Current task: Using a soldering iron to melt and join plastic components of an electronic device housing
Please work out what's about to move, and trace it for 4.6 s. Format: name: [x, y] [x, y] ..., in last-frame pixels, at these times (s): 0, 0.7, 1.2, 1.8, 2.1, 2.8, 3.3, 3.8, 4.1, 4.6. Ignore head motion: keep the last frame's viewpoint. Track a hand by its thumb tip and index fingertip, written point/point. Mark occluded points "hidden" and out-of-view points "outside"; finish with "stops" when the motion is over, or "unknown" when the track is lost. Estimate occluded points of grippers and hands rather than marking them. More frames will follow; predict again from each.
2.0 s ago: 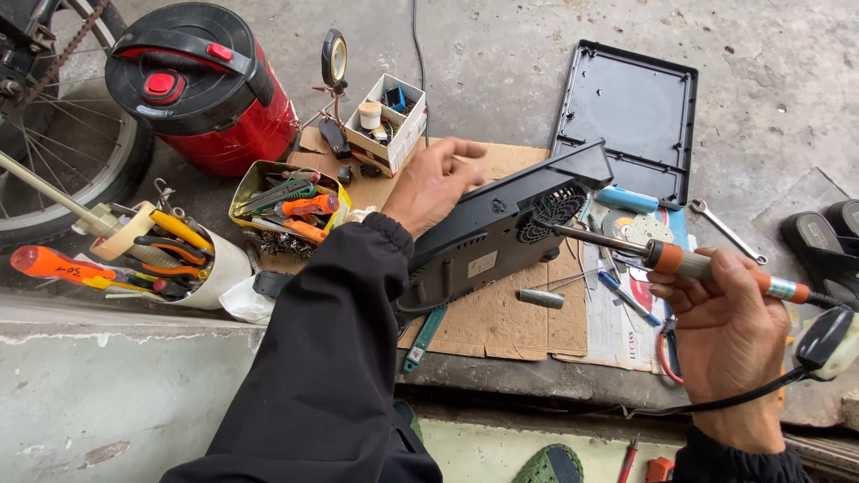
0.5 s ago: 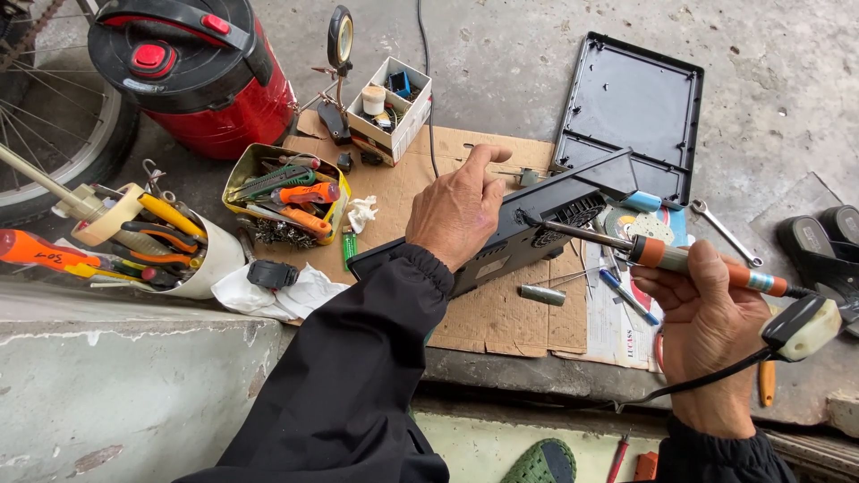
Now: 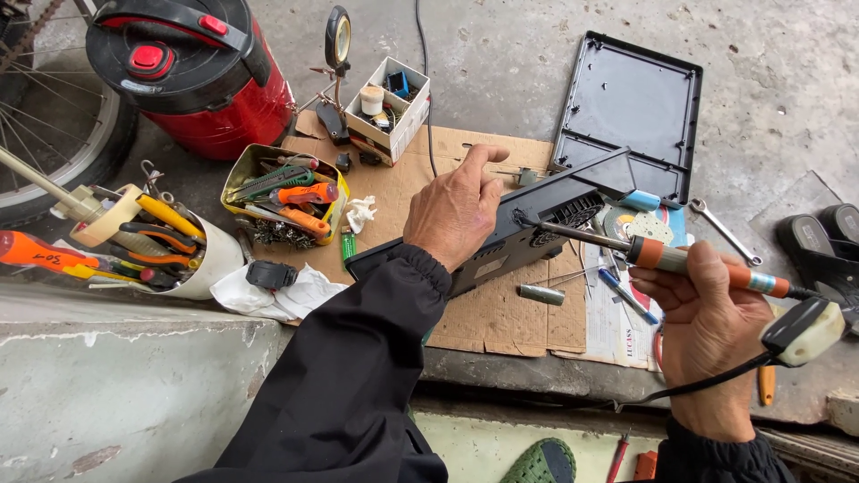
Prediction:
orange and grey soldering iron: [666, 256] [665, 251] [672, 274] [581, 324] [584, 318] [581, 318] [581, 324] [574, 320] [570, 324] [588, 305]
right hand: [699, 247]/[698, 264] [698, 241]/[691, 257] [705, 283]/[698, 268] [577, 354]/[596, 327] [577, 346]/[600, 322] [577, 348]/[596, 323] [574, 355]/[596, 329] [569, 351]/[586, 324] [565, 356]/[584, 328] [581, 335]/[601, 309]

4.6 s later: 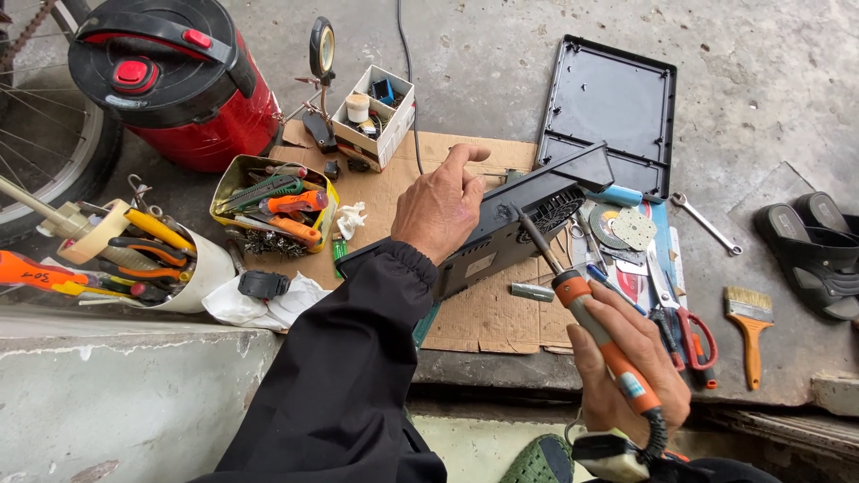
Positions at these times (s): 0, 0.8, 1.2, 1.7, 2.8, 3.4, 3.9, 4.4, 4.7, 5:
orange and grey soldering iron: [578, 299] [576, 308] [638, 278] [639, 275] [749, 329] [676, 339] [670, 336] [667, 333] [664, 325] [666, 337]
black plastic device housing with fan vent: [482, 233] [483, 233] [484, 235] [485, 234] [498, 240] stops
left hand: [470, 182]/[480, 157] [474, 180]/[483, 157] [479, 183]/[488, 166] [480, 183]/[491, 167] [501, 181]/[504, 168] [490, 195]/[483, 166] [489, 192]/[477, 162] stops
right hand: [573, 329]/[591, 303] [581, 331]/[593, 308] [669, 277]/[653, 273] [672, 275]/[652, 273] [760, 328]/[757, 317] [668, 337]/[679, 328] [671, 337]/[682, 328] [666, 333]/[676, 326] [659, 321]/[670, 315] [665, 336]/[675, 329]

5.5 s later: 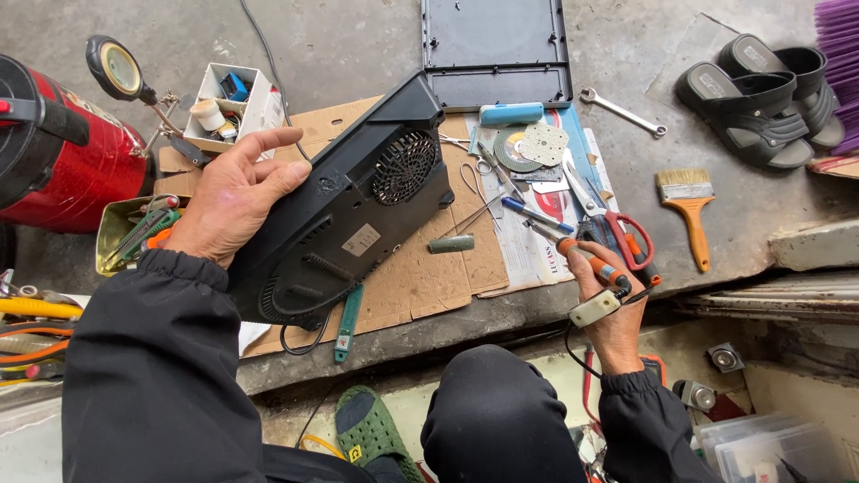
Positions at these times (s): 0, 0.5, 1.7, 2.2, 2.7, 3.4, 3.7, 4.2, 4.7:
right hand: [573, 250]/[584, 239] [577, 257]/[587, 247] [567, 236]/[576, 226] [568, 237]/[575, 229] [565, 238]/[572, 230] [575, 233]/[583, 224] [568, 233]/[575, 225] [559, 240]/[567, 229] [571, 249]/[580, 240]

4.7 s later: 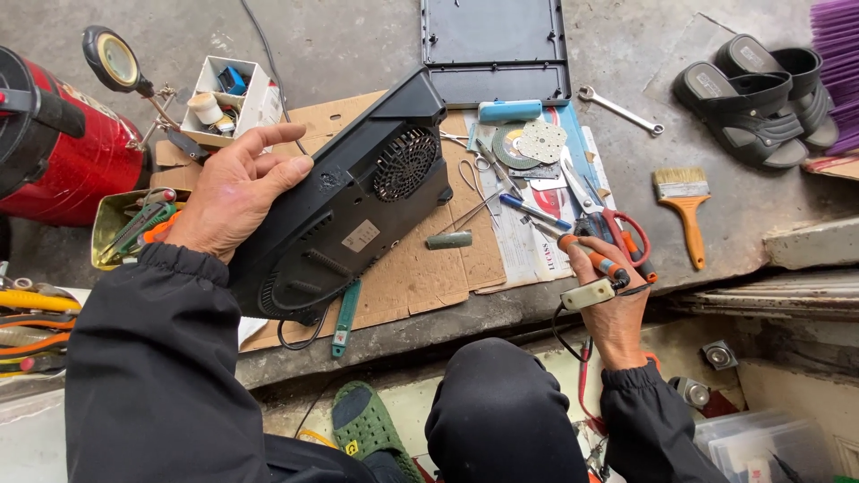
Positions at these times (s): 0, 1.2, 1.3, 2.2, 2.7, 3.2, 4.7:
orange and grey soldering iron: [574, 247] [574, 247] [578, 245] [578, 245] [571, 248] [572, 249] [252, 117]
black plastic device housing with fan vent: [344, 207] [340, 206] [340, 205] [340, 205] [340, 204] [341, 203] [360, 191]
left hand: [306, 161]/[298, 131] [302, 161]/[294, 130] [302, 161]/[293, 130] [303, 161]/[294, 130] [303, 159]/[304, 131] [303, 158]/[304, 130] [245, 137]/[283, 175]
right hand: [568, 245]/[576, 236] [572, 246]/[579, 237] [580, 244]/[585, 234] [579, 246]/[585, 237] [570, 254]/[571, 243] [571, 259]/[574, 245] [257, 154]/[239, 92]

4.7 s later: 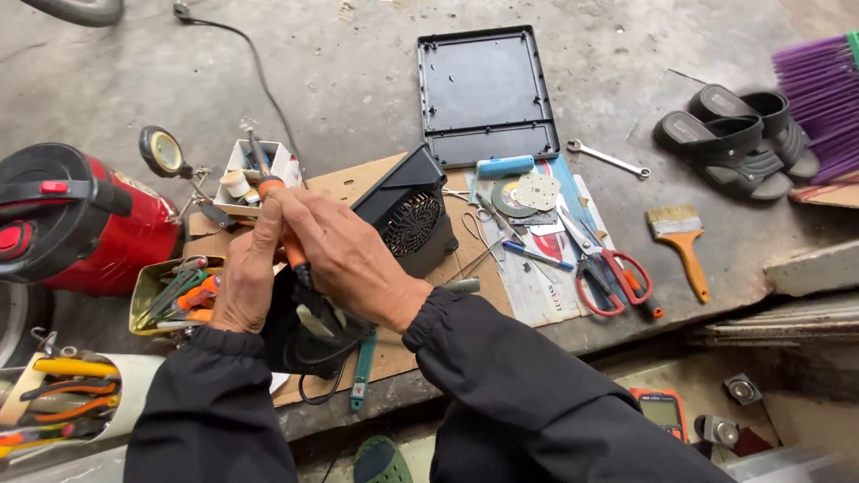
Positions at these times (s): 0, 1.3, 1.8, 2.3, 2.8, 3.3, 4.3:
orange and grey soldering iron: [275, 201] [304, 218] [288, 213] [294, 209] [292, 207] [274, 210] [477, 242]
black plastic device housing with fan vent: [369, 255] [360, 270] [342, 273] [345, 275] [341, 274] [318, 283] [340, 278]
left hand: [269, 217]/[301, 245] [342, 243]/[336, 236] [321, 240]/[328, 227] [326, 237]/[332, 229] [322, 232]/[326, 245] [302, 226]/[312, 271] [330, 244]/[342, 238]
right hand: [280, 232]/[266, 185] [408, 249]/[406, 255] [348, 225]/[350, 228] [354, 238]/[356, 237] [346, 241]/[355, 236] [327, 238]/[278, 223] [477, 238]/[487, 217]

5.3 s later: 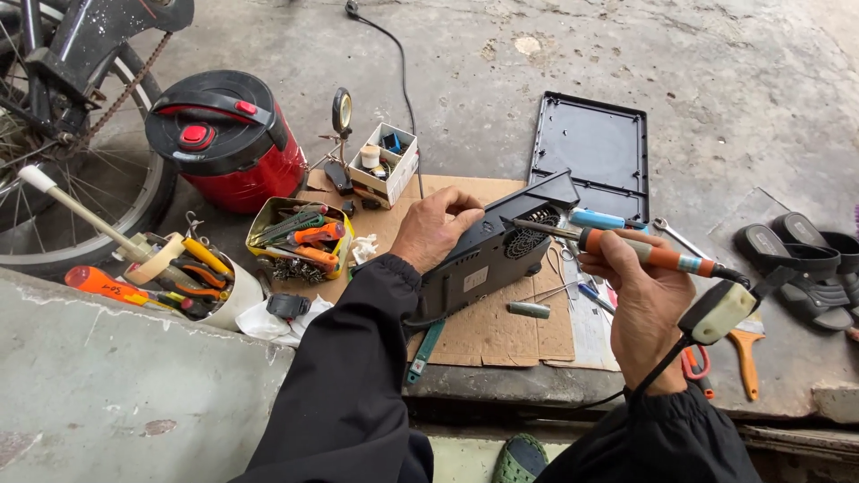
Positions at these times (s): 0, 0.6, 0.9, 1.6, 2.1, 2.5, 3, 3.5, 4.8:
orange and grey soldering iron: [607, 244] [591, 238] [587, 236] [588, 237] [588, 236] [597, 237] [595, 238] [590, 241] [599, 246]
right hand: [604, 235]/[612, 225] [591, 227]/[594, 225] [586, 225]/[589, 222] [586, 223]/[589, 223] [584, 222]/[590, 222] [605, 223]/[595, 234] [600, 225]/[592, 233] [594, 227]/[590, 235] [601, 230]/[591, 240]

